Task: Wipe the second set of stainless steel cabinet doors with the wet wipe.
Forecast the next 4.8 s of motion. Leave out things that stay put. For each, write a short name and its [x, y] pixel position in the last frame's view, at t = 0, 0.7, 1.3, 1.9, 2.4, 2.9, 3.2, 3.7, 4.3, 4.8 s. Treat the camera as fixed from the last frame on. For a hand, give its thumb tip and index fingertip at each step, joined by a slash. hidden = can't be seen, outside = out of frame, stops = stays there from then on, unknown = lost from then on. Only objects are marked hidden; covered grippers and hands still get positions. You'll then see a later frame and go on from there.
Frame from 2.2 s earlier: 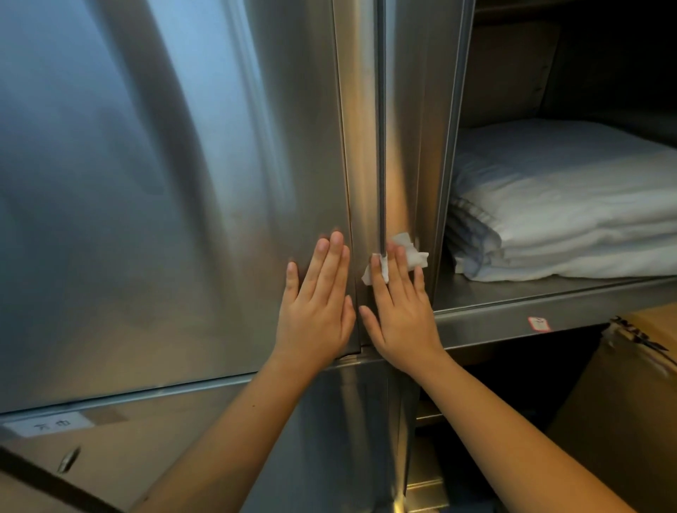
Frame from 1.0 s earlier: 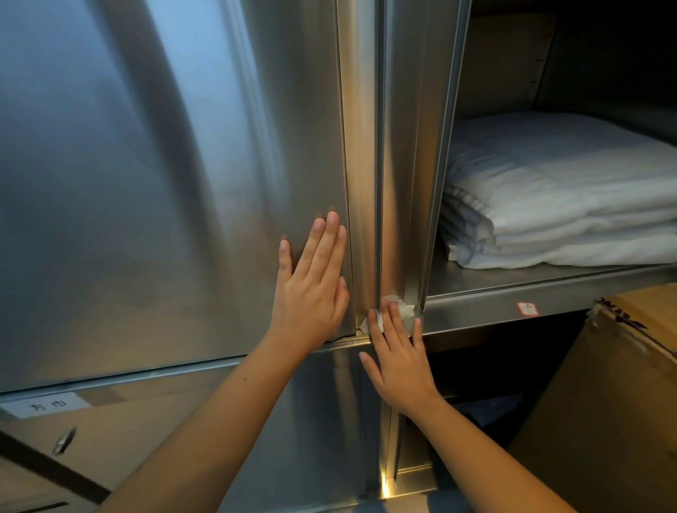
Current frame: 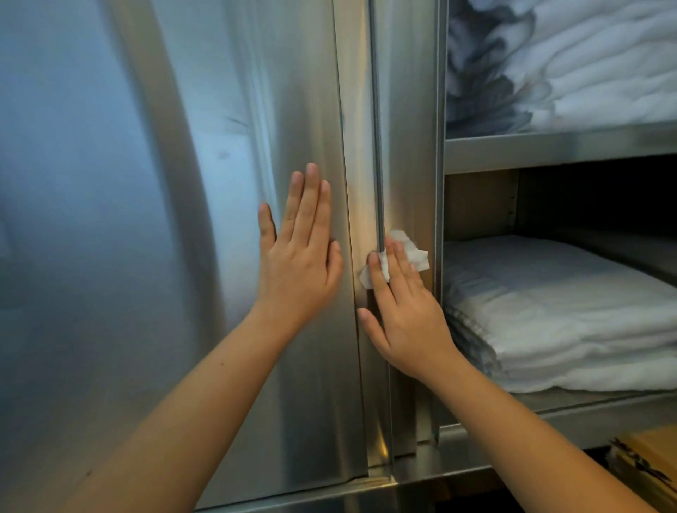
white wet wipe: [394, 259] [391, 98] outside outside outside outside outside outside outside outside
left hand: [330, 236]/[318, 178] [321, 81]/outside outside outside outside outside outside outside outside outside
right hand: [359, 302]/[376, 252] [347, 151]/[366, 87] outside outside outside outside outside outside outside outside

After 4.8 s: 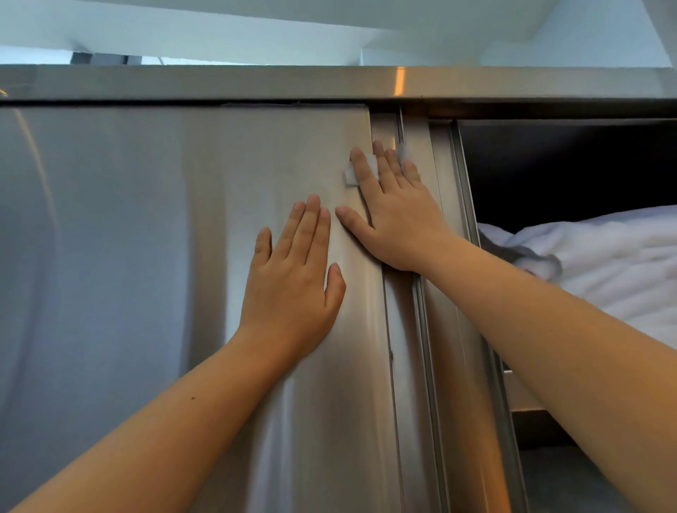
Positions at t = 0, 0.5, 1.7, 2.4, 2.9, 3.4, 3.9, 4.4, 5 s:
white wet wipe: [374, 169] [387, 222] [409, 408] [413, 459] outside outside outside outside outside
left hand: [337, 261]/[323, 202] [340, 318]/[323, 260] [338, 446]/[322, 373] [337, 474]/[325, 399] outside/[325, 500] outside outside outside outside
right hand: [337, 203]/[355, 141] [338, 260]/[359, 195] [357, 451]/[378, 377] [357, 505]/[387, 425] outside/[394, 499] outside/[395, 478] outside outside outside

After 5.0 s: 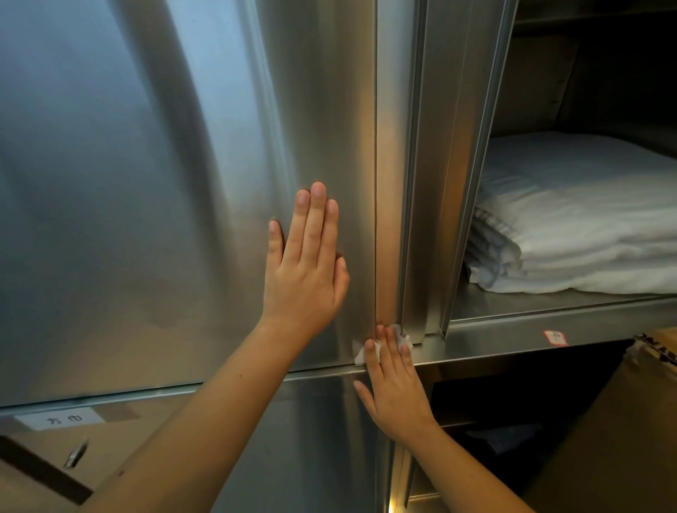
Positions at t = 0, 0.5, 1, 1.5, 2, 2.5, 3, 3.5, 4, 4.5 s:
white wet wipe: [383, 347] [383, 347] [383, 257] [385, 93] outside outside hidden hidden outside outside
left hand: [338, 251]/[324, 196] [340, 252]/[324, 196] [329, 225]/[312, 163] [309, 82]/outside outside outside outside outside outside outside
right hand: [357, 371]/[374, 324] [359, 371]/[372, 323] [352, 291]/[375, 234] [347, 144]/[375, 59] outside outside unknown

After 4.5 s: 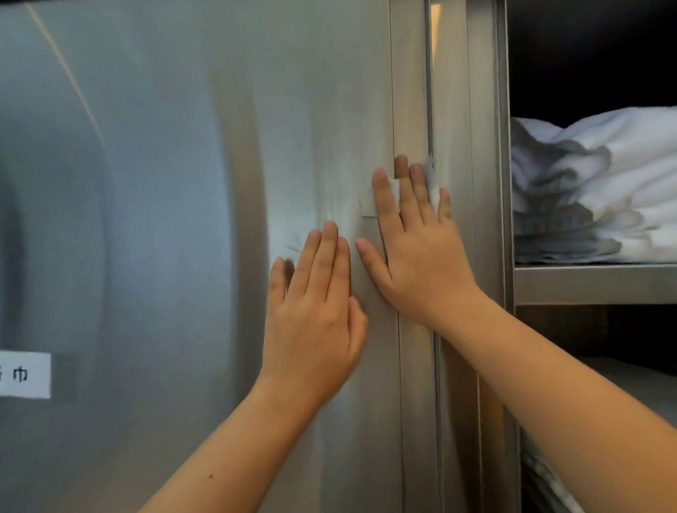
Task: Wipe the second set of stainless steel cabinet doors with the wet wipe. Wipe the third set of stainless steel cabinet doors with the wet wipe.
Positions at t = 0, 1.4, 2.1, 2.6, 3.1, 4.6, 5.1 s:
white wet wipe: [400, 194] [416, 484] outside outside outside outside outside
left hand: [346, 292]/[334, 240] outside/[338, 460] outside outside outside outside outside
right hand: [355, 232]/[379, 168] outside/[401, 452] outside outside outside outside outside

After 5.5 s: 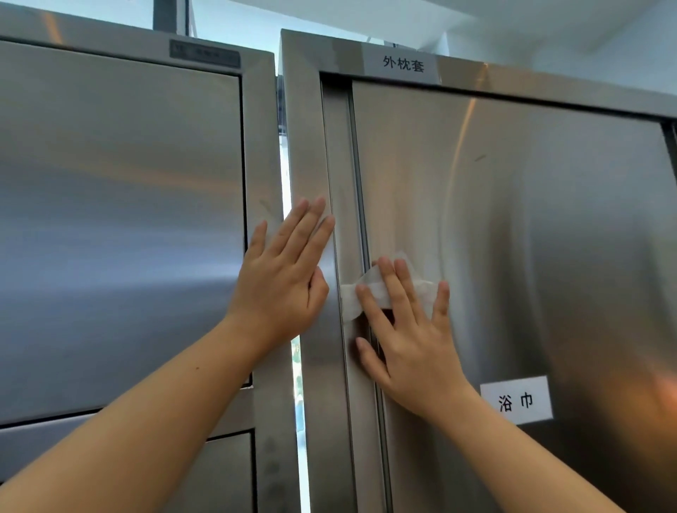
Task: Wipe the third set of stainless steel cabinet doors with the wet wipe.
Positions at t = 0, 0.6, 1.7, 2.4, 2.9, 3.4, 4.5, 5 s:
white wet wipe: [385, 288] [365, 211] [350, 99] [352, 113] [363, 191] [372, 261] [389, 406] [396, 477]
left hand: [318, 264]/[327, 214] [328, 197]/[318, 141] [330, 202]/[321, 149] [330, 216]/[318, 170] [332, 267]/[317, 217] [337, 320]/[321, 266] [343, 448]/[327, 388] outside/[329, 467]
right hand: [360, 333]/[366, 285] [345, 243]/[353, 187] [334, 129]/[344, 83] [334, 144]/[343, 97] [343, 224]/[352, 171] [354, 298]/[359, 246] [366, 453]/[374, 388] outside/[380, 454]

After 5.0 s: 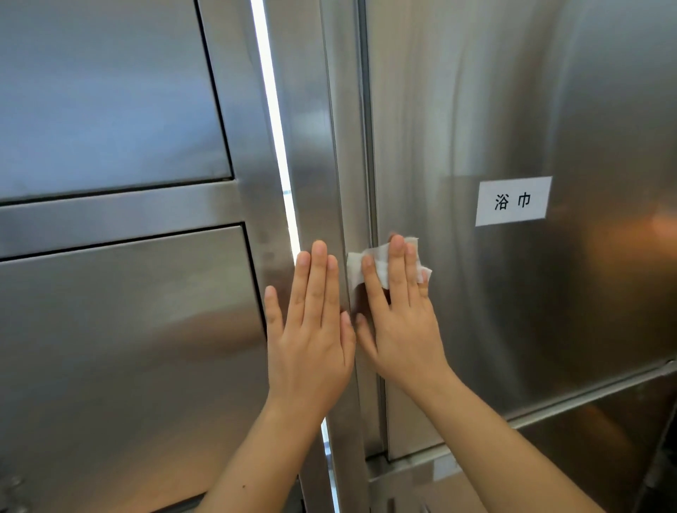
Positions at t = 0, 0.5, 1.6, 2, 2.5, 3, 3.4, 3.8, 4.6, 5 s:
white wet wipe: [386, 265] [388, 301] [389, 367] [389, 403] [393, 449] [395, 452] [391, 448] [368, 464] [358, 466] [362, 448]
left hand: [337, 306]/[322, 253] [343, 335]/[326, 283] [344, 380]/[334, 330] stops
right hand: [362, 304]/[372, 248] [360, 335]/[375, 285] [367, 392]/[382, 349] [375, 427]/[387, 384] [373, 483]/[385, 425] [382, 491]/[386, 434] [384, 491]/[401, 434] [356, 507]/[367, 439] outside/[352, 448] [350, 491]/[349, 433]

